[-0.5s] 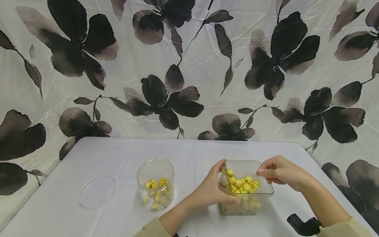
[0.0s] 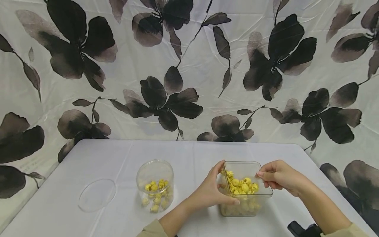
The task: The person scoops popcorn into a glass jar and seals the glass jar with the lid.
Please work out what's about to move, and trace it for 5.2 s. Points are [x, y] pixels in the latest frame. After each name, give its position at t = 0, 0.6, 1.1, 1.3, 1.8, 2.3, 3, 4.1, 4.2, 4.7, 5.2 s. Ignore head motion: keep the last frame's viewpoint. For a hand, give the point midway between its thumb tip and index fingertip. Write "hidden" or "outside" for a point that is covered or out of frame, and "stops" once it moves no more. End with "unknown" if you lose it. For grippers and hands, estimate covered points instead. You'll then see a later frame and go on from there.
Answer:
right hand: [250, 176] [255, 177] [255, 176] stops

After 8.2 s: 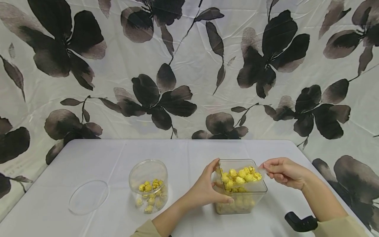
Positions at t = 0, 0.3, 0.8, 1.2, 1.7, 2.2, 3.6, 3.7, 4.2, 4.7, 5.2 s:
right hand: [255, 167] [253, 169] [252, 169] [255, 167] [252, 167] [252, 167] [248, 165] [248, 164] [250, 163] stops

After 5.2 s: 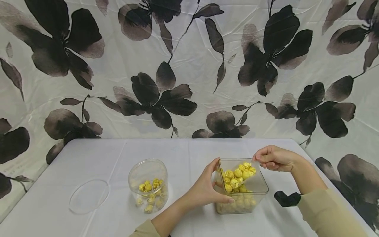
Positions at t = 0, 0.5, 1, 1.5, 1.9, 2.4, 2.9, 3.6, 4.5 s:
translucent plastic scoop: [241, 174] [242, 176] [243, 176] [243, 173] [244, 170] [244, 166] [242, 161] [242, 157] [233, 149]
scoopful of yellow popcorn: [239, 175] [240, 177] [240, 176] [241, 174] [241, 171] [242, 167] [240, 160] [239, 156] [230, 149]
right hand: [248, 160] [250, 163] [251, 162] [252, 160] [252, 158] [253, 155] [252, 152] [253, 149] [245, 144]

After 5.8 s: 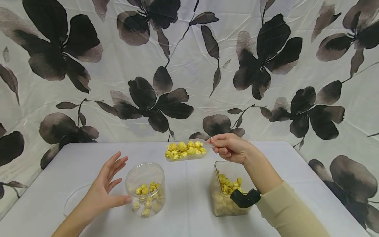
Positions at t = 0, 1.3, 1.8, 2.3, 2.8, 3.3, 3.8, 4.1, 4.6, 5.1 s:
translucent plastic scoop: [189, 151] [157, 171] [153, 174] [156, 171] [173, 160] [190, 153] [208, 147] [218, 144] [230, 145] [243, 147]
scoopful of yellow popcorn: [185, 150] [154, 172] [147, 183] [146, 191] stops
left hand: [123, 172] [136, 180] [137, 181] [137, 181] [137, 181] [137, 181] [133, 179] [129, 172] [134, 164] [147, 160]
right hand: [204, 142] [170, 156] [159, 158] [161, 157] [186, 146] [204, 142] [221, 137] [231, 137] [244, 140] [257, 142]

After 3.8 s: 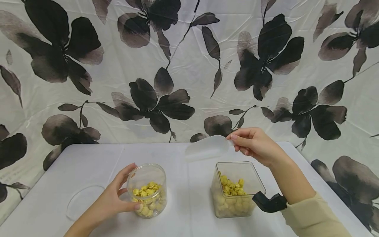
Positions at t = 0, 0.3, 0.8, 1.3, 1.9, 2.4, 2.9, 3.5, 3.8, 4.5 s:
translucent plastic scoop: [209, 148] [219, 145] [231, 147] [244, 148] [255, 152] [259, 157] [252, 168] [242, 187] [241, 189] [241, 182]
left hand: [134, 180] [130, 173] [135, 166] [148, 161] [166, 164] [192, 177] [211, 178] [219, 178] stops
right hand: [223, 139] [232, 139] [245, 142] [259, 144] [269, 147] [271, 149] [257, 156] [240, 178] [236, 181] [239, 172]

